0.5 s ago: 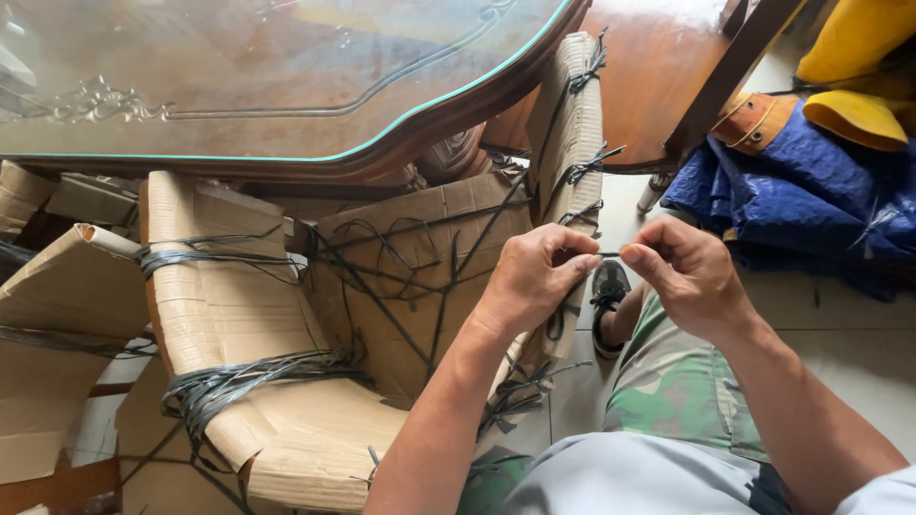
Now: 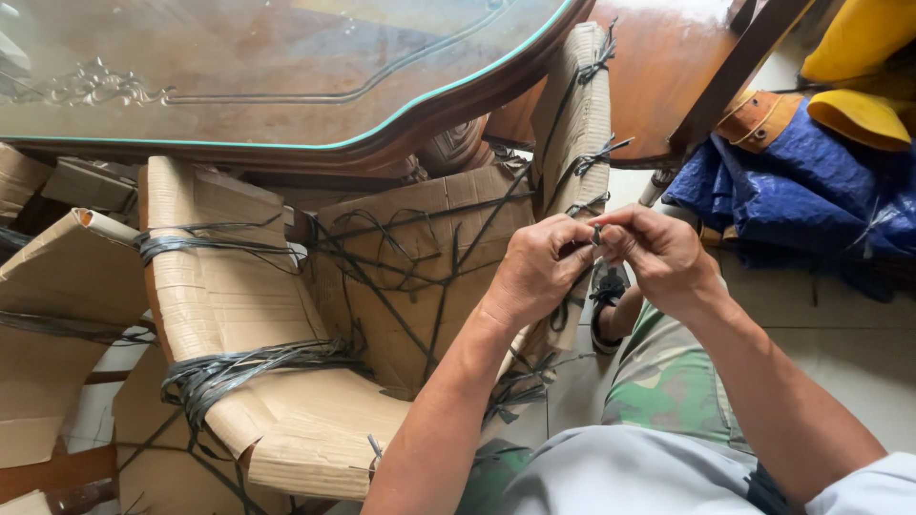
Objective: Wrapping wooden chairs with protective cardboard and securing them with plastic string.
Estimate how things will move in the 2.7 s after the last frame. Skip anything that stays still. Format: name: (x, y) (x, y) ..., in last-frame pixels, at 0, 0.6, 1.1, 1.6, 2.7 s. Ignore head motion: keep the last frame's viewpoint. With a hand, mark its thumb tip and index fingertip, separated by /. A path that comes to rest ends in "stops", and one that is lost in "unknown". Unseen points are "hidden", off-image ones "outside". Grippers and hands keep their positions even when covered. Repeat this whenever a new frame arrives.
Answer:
left hand: (598, 250)/(600, 245) (588, 229)/(574, 213) (589, 251)/(574, 196) (587, 247)/(575, 212) (580, 240)/(580, 236)
right hand: (608, 229)/(593, 224) (595, 237)/(595, 233) (596, 229)/(604, 231) (597, 229)/(591, 223) (598, 230)/(594, 245)

